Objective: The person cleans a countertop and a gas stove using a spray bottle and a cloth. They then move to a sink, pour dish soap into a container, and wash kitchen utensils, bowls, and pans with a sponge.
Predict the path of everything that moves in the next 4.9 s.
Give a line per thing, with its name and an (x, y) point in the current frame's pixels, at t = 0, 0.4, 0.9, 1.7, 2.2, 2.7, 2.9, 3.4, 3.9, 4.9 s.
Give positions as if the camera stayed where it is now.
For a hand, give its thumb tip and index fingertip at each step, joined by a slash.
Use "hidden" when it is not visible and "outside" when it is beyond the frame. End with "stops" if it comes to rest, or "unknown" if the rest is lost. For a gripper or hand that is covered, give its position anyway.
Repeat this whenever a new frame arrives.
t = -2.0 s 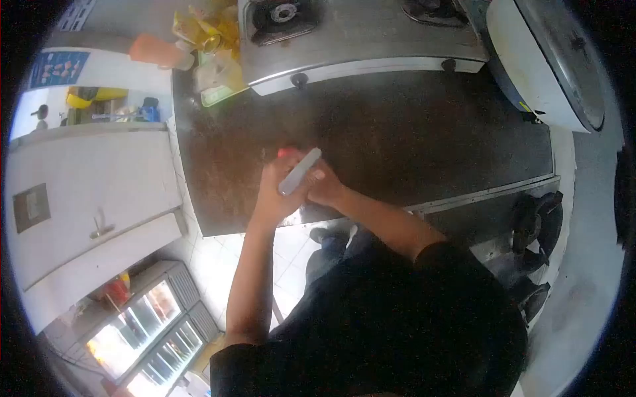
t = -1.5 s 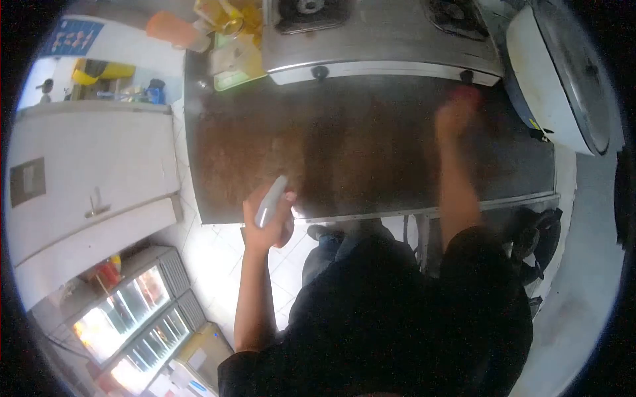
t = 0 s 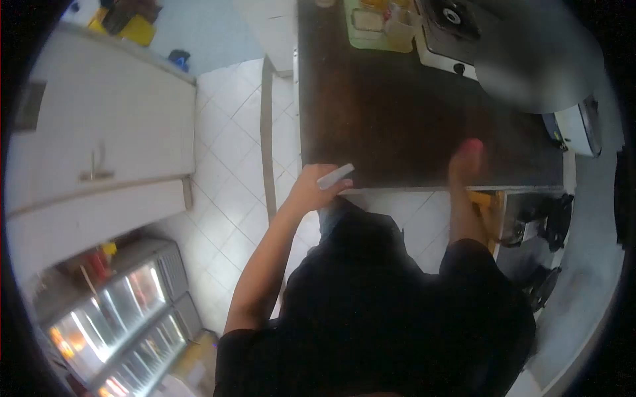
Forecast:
spray bottle with white trigger and orange body: (333, 182) (291, 143) (213, 150) (180, 108) (206, 67) (204, 50) (203, 50) (205, 59) (228, 61) (262, 30)
pink cleaning cloth: (472, 152) (392, 123) (323, 144) (348, 123) (351, 109) (347, 103) (364, 107) (338, 138) (369, 139) (422, 82)
left hand: (350, 185)/(342, 185) (311, 137)/(306, 141) (229, 139)/(232, 140) (193, 95)/(199, 97) (224, 56)/(230, 61) (220, 43)/(224, 48) (218, 43)/(222, 49) (220, 55)/(225, 59) (244, 61)/(247, 65) (276, 29)/(265, 42)
right hand: (465, 148)/(469, 144) (398, 134)/(395, 126) (319, 155)/(317, 140) (393, 122)/(377, 107) (366, 75)/(375, 105) (397, 77)/(394, 78) (433, 113)/(429, 105) (308, 135)/(325, 138) (362, 112)/(390, 156) (409, 76)/(428, 73)

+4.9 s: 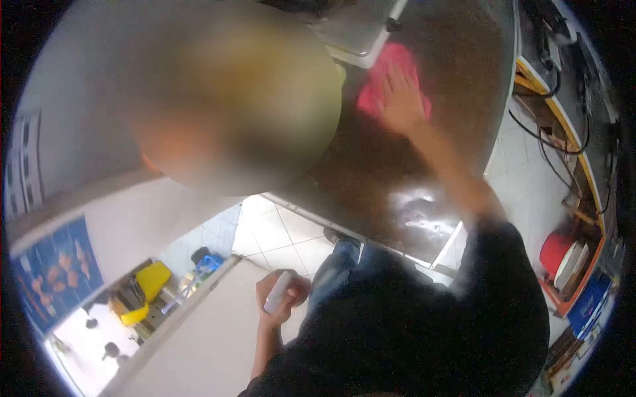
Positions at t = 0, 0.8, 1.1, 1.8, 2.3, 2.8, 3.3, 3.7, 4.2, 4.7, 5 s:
spray bottle with white trigger and orange body: (288, 291) (259, 319) (272, 321) (407, 305) (517, 249) (548, 165) (530, 57) (529, 113) (536, 163) (528, 132) (518, 96)
pink cleaning cloth: (394, 85) (285, 196) (427, 218) (460, 67) (457, 166) (443, 61) outside (504, 5) (479, 79) outside outside
left hand: (300, 285)/(299, 283) (261, 312)/(259, 300) (276, 313)/(278, 308) (415, 296)/(403, 288) (527, 229)/(514, 223) (545, 141)/(531, 145) (517, 39)/(509, 47) (520, 93)/(511, 99) (531, 139)/(521, 143) (517, 113)/(508, 115) (506, 78)/(498, 81)
right hand: (378, 96)/(382, 69) (288, 214)/(280, 191) (422, 230)/(439, 211) (442, 64)/(455, 45) (455, 189)/(446, 160) (443, 65)/(433, 56) outside (499, 11)/(499, 3) (471, 45)/(460, 59) outside outside

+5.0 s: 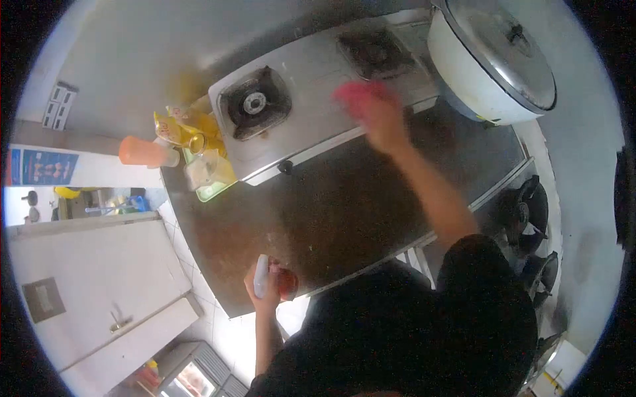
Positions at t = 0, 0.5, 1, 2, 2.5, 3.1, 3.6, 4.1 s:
spray bottle with white trigger and orange body: (275, 281) (267, 306) (271, 291) (291, 292) (287, 283) (277, 281) (273, 281) (271, 298)
pink cleaning cloth: (365, 101) (320, 127) (412, 84) (321, 37) (328, 47) (335, 36) (336, 36) (347, 29)
left hand: (274, 265)/(274, 262) (267, 292)/(268, 289) (273, 278)/(271, 274) (292, 280)/(291, 282) (287, 273)/(286, 274) (274, 272)/(274, 272) (267, 274)/(268, 274) (265, 290)/(266, 291)
right hand: (357, 123)/(358, 103) (291, 163)/(297, 149) (404, 95)/(404, 82) (296, 52)/(313, 37) (303, 45)/(311, 43) (330, 27)/(336, 25) (316, 32)/(331, 25) (305, 31)/(320, 31)

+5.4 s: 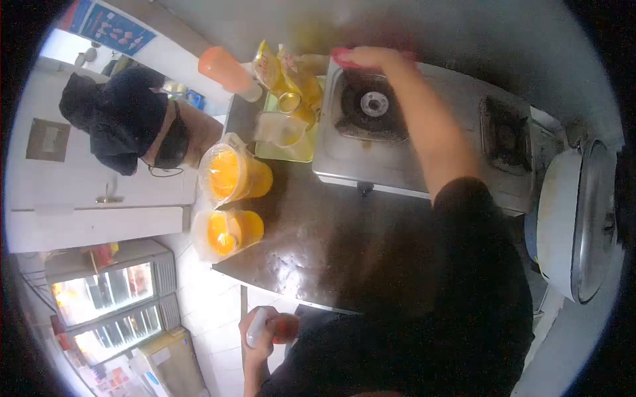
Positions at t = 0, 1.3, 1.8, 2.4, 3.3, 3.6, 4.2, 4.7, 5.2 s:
spray bottle with white trigger and orange body: (272, 327) (237, 334) (240, 331) (244, 345) (223, 350) (226, 345) (276, 330) (295, 331) (297, 323)
pink cleaning cloth: (363, 58) (455, 189) (352, 177) (335, 139) (318, 148) (408, 179) (428, 173) (449, 94) (450, 91)
left hand: (275, 324)/(275, 317) (239, 333)/(240, 327) (243, 332)/(246, 319) (249, 343)/(251, 335) (222, 348)/(227, 340) (227, 345)/(232, 335) (280, 330)/(281, 318) (298, 325)/(298, 319) (297, 320)/(297, 310)
right hand: (341, 59)/(345, 66) (429, 184)/(446, 169) (299, 185)/(318, 158) (313, 98)/(319, 89) (313, 154)/(324, 139) (438, 171)/(450, 165) (419, 164)/(457, 148) (447, 78)/(474, 70) (438, 81)/(468, 69)

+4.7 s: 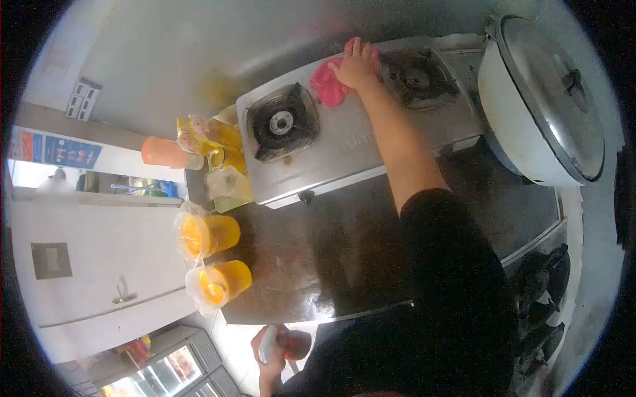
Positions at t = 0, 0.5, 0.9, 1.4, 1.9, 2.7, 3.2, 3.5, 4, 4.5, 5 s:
spray bottle with white trigger and orange body: (284, 343) (280, 335) (283, 197) (314, 117) (311, 105) (268, 143) (257, 201) (238, 249) (253, 295) (255, 327) (272, 325)
pink cleaning cloth: (341, 76) (339, 73) (355, 122) (370, 131) (359, 93) (349, 65) (343, 65) (339, 81) (349, 135) (338, 87) (367, 201)
left hand: (283, 337)/(284, 332) (277, 332)/(280, 325) (302, 174)/(302, 156) (351, 77)/(329, 77) (344, 60)/(323, 56) (287, 111)/(285, 114) (266, 179)/(267, 171) (244, 231)/(245, 221) (264, 279)/(264, 276) (256, 311)/(256, 308) (278, 311)/(278, 308)
right hand: (330, 64)/(351, 41) (323, 72)/(344, 45) (340, 135)/(351, 106) (356, 149)/(373, 119) (330, 95)/(360, 71) (331, 59)/(365, 42) (327, 59)/(353, 42) (328, 89)/(340, 66) (341, 150)/(351, 118) (327, 94)/(333, 74) (381, 175)/(386, 172)

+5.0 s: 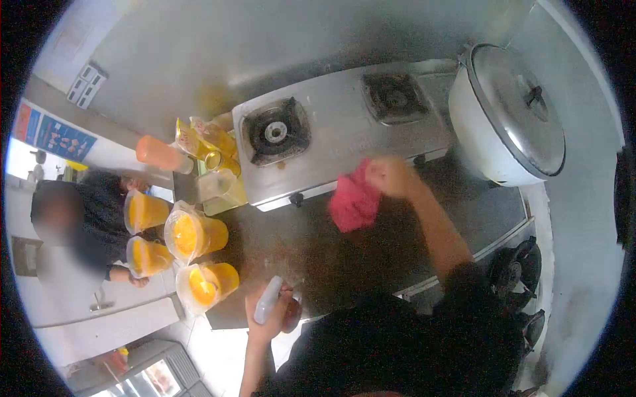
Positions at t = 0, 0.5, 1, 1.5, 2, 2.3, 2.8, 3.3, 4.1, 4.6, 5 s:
spray bottle with white trigger and orange body: (279, 308) (280, 313) (274, 317) (276, 316) (277, 321) (277, 323) (274, 322) (282, 321) (293, 311) (282, 321) (283, 322)
pink cleaning cloth: (356, 198) (361, 209) (361, 209) (361, 209) (361, 209) (361, 209) (361, 209) (345, 210) (333, 147) (309, 92) (309, 191)
left hand: (284, 293)/(284, 291) (287, 297)/(285, 293) (279, 305)/(279, 299) (282, 303)/(281, 300) (282, 308)/(274, 296) (282, 310)/(281, 304) (279, 310)/(278, 305) (287, 308)/(286, 304) (300, 299)/(299, 296) (285, 311)/(286, 305) (288, 309)/(290, 303)
right hand: (368, 176)/(371, 174) (386, 112)/(395, 113) (387, 111)/(392, 112) (386, 118)/(390, 116) (388, 107)/(394, 109) (385, 114)/(394, 113) (384, 117)/(390, 121) (333, 220)/(343, 197) (323, 159)/(323, 140) (310, 95)/(309, 79) (309, 204)/(297, 185)

